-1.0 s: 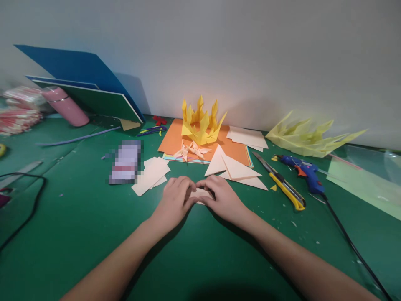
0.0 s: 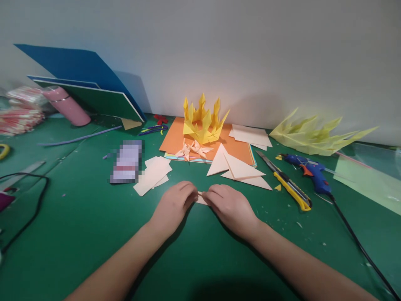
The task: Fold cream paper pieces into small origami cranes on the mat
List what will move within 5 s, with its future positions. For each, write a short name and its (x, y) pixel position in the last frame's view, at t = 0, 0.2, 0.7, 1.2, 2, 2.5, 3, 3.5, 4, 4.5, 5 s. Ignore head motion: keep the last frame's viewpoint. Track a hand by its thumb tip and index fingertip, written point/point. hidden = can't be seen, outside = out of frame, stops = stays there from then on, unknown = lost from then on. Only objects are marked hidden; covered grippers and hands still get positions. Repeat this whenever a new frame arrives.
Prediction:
left hand: (195, 195)/(197, 199) (196, 195)/(198, 201) (194, 196)/(196, 203) (194, 196)/(196, 203) (196, 198)/(198, 207) (195, 199)/(198, 205) (201, 202)/(201, 204) (199, 195)/(200, 198) (204, 192)/(204, 196) stops
right hand: (206, 196)/(205, 200) (207, 198)/(206, 201) (209, 199)/(205, 199) (208, 200)/(205, 202) (216, 201)/(213, 206) (206, 203)/(204, 201) (206, 205)/(213, 202) (208, 195)/(203, 196) (207, 190)/(202, 188) (210, 193)/(205, 177) (210, 191)/(204, 180)

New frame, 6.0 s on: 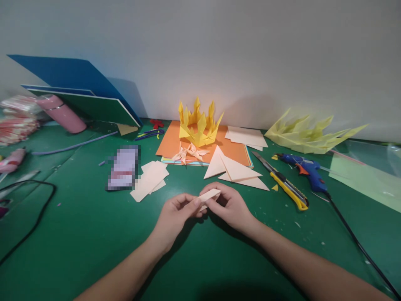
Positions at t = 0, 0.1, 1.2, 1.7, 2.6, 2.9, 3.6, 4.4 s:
small folded cream paper piece: (205, 199) (204, 200) (204, 203) (206, 202) (197, 197) (197, 197) (196, 196) (194, 195)
left hand: (204, 198)/(203, 205) (203, 196)/(202, 206) (205, 197)/(197, 207) (206, 201)/(202, 208) (200, 194)/(194, 200) stops

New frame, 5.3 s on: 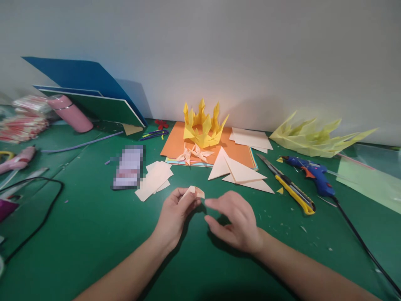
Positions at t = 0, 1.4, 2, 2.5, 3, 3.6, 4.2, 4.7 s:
small folded cream paper piece: (195, 193) (194, 192) (195, 194) (196, 198) (197, 199) (197, 199) (200, 201) (201, 204)
left hand: (199, 189)/(195, 195) (197, 189)/(193, 189) (200, 190)/(197, 191) (201, 196)/(199, 200) (201, 199)/(199, 201) (204, 197)/(200, 200) (206, 200)/(203, 200) (208, 204)/(205, 203)
right hand: (206, 217)/(202, 204) (201, 212)/(194, 195) (206, 200)/(202, 194) (204, 202)/(200, 203) (205, 202)/(200, 203) (205, 202)/(200, 204) (206, 202)/(205, 207) (207, 203)/(210, 211)

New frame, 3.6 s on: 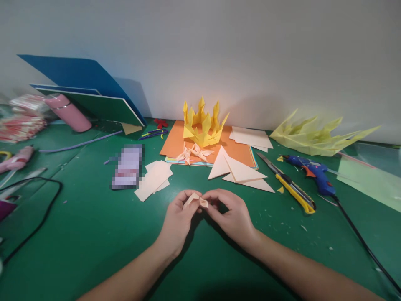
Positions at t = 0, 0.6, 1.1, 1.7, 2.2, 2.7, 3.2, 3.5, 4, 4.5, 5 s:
left hand: (204, 197)/(200, 200) (206, 200)/(203, 200) (208, 204)/(205, 203) (206, 201)/(208, 203) (206, 201)/(205, 200) (206, 198)/(203, 202) (205, 207)/(202, 204) (205, 205)/(202, 204) (208, 207)/(203, 206) (211, 209)/(202, 206) (207, 205)/(194, 197)
right hand: (205, 202)/(200, 204) (206, 202)/(205, 207) (207, 203)/(210, 211) (210, 200)/(212, 205) (208, 202)/(208, 200) (207, 201)/(207, 204) (206, 205)/(204, 205) (207, 205)/(204, 207) (209, 204)/(213, 210) (209, 201)/(210, 207) (206, 202)/(206, 205)

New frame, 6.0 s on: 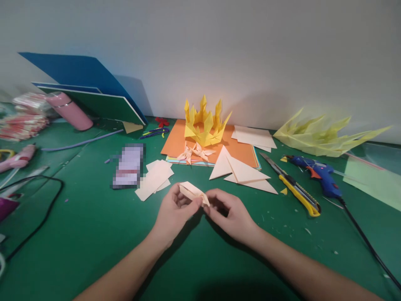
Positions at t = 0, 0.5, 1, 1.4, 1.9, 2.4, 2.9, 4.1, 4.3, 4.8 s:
small folded cream paper piece: (195, 194) (198, 196) (199, 199) (199, 200) (204, 201) (204, 201) (200, 198) (203, 200) (204, 196) (208, 204)
left hand: (205, 198)/(193, 193) (209, 202)/(201, 196) (207, 202)/(203, 204) (208, 205)/(203, 204) (211, 203)/(199, 194) (211, 201)/(197, 190) (208, 197)/(194, 187) (208, 199)/(194, 188) (207, 198)/(198, 191) (218, 203)/(206, 203)
right hand: (205, 208)/(204, 206) (207, 205)/(204, 201) (209, 208)/(206, 208) (209, 208)/(211, 209) (207, 201)/(213, 198) (206, 206)/(220, 200) (202, 207)/(215, 203) (206, 201)/(216, 215) (206, 199)/(214, 213) (208, 199)/(212, 198)

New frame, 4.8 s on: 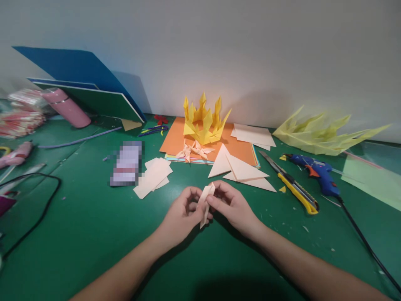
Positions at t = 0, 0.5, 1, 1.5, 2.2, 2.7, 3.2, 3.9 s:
small folded cream paper piece: (206, 202) (206, 199) (206, 200) (206, 202) (207, 200) (203, 198) (200, 199) (200, 197)
left hand: (216, 201)/(204, 201) (203, 193)/(199, 204) (203, 194)/(198, 205) (204, 195)/(197, 206) (207, 198)/(201, 205) (204, 194)/(198, 201) (205, 194)/(201, 197) (207, 195)/(201, 196)
right hand: (206, 197)/(210, 196) (205, 200)/(208, 195) (203, 201)/(207, 196) (202, 202)/(206, 200) (204, 200)/(210, 193) (207, 200)/(207, 202) (208, 201)/(203, 207) (206, 205)/(202, 200)

